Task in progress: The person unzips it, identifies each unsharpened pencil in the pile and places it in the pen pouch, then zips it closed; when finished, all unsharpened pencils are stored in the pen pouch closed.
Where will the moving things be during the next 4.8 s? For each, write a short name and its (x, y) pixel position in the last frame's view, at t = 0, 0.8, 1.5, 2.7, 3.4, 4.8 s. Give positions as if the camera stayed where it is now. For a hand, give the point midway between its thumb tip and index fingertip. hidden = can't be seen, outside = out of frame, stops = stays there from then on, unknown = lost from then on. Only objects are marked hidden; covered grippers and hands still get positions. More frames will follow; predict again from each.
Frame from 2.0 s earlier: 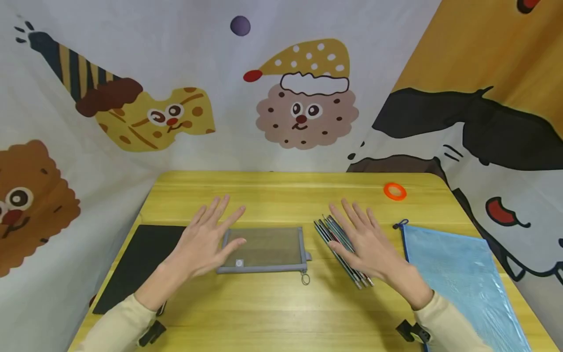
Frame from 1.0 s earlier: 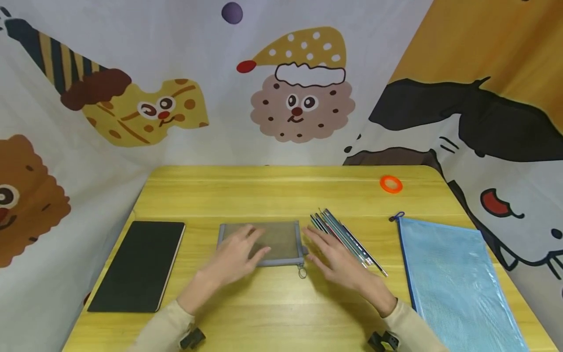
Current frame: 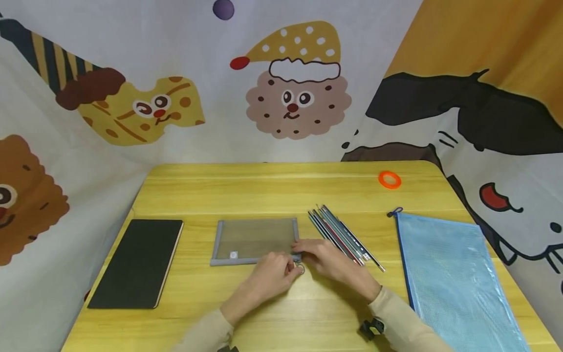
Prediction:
gray mesh zippered pen pouch: (256, 241) (257, 238) (256, 236) (260, 230) (273, 233) (269, 233)
left hand: (298, 273) (291, 269) (290, 260) (276, 248) (236, 245) (251, 236)
right hand: (298, 256) (300, 256) (299, 254) (306, 241) (322, 231) (318, 222)

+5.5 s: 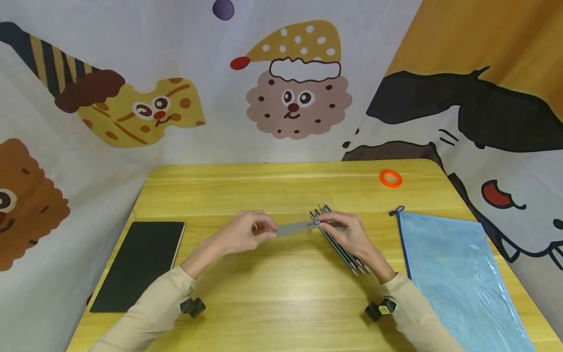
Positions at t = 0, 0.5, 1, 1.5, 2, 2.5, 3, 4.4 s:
gray mesh zippered pen pouch: (281, 231) (275, 243) (272, 241) (258, 234) (250, 231) (250, 232) (249, 233) (258, 234)
dark striped unsharpened pencil: hidden hidden hidden hidden hidden hidden (346, 235) (322, 221)
left hand: (277, 237) (277, 243) (275, 237) (257, 224) (248, 221) (248, 223) (247, 224) (259, 222)
right hand: (320, 224) (319, 224) (321, 216) (341, 214) (357, 227) (357, 235) (352, 234) (326, 227)

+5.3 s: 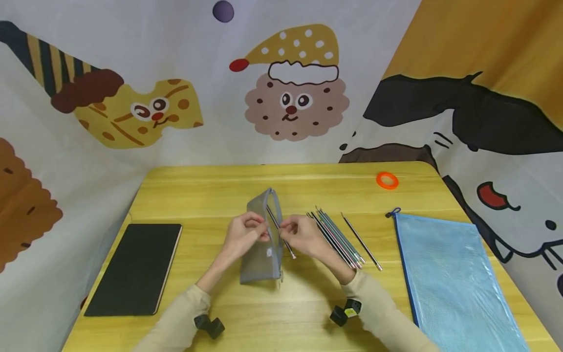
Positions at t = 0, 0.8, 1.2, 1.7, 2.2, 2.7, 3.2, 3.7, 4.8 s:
dark striped unsharpened pencil: hidden hidden hidden hidden hidden hidden (330, 238) (331, 236) (324, 228)
right hand: (281, 232) (277, 232) (296, 220) (321, 219) (332, 230) (335, 236) (331, 239) (335, 238) (324, 225)

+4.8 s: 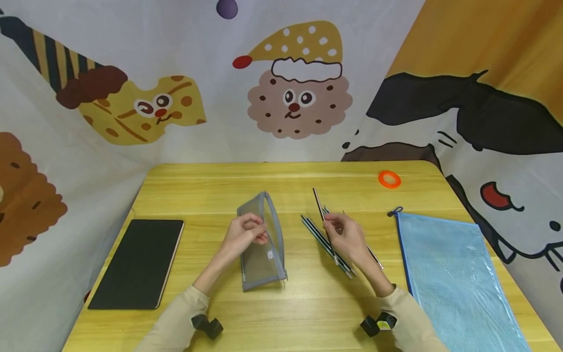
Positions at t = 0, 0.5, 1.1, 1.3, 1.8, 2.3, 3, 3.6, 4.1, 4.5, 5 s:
dark striped unsharpened pencil: (325, 226) (302, 224) (286, 222) (282, 228) (276, 238) hidden hidden hidden hidden hidden hidden
right hand: (325, 223) (301, 220) (287, 220) (281, 226) (277, 234) (295, 225) (323, 229) (330, 238) (327, 241) (330, 236) (329, 229)

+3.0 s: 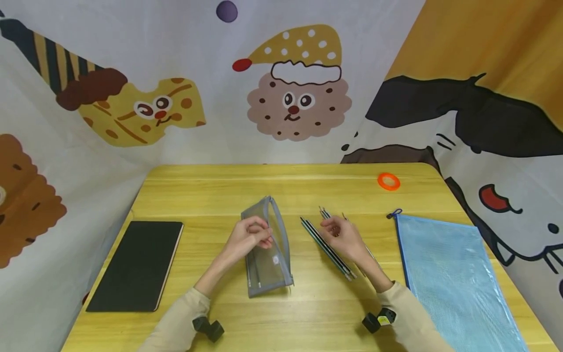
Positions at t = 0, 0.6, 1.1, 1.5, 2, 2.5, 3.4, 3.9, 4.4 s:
dark striped unsharpened pencil: hidden (327, 244) (326, 244) (329, 243) (327, 239) (311, 225) (288, 212) (276, 230) (273, 238)
right hand: (322, 231) (329, 240) (326, 242) (329, 238) (328, 231) (313, 218) (292, 208) (279, 226) (274, 232)

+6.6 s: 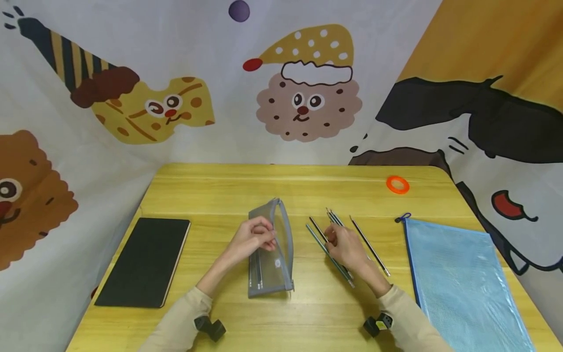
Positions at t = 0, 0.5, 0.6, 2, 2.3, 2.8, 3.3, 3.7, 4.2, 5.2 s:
dark striped unsharpened pencil: (331, 246) (336, 245) (336, 243) (292, 222) (284, 233) (279, 245) hidden hidden hidden hidden
right hand: (329, 241) (332, 236) (332, 235) (295, 219) (287, 230) (282, 237) (295, 228) (311, 225) (323, 236) (327, 249)

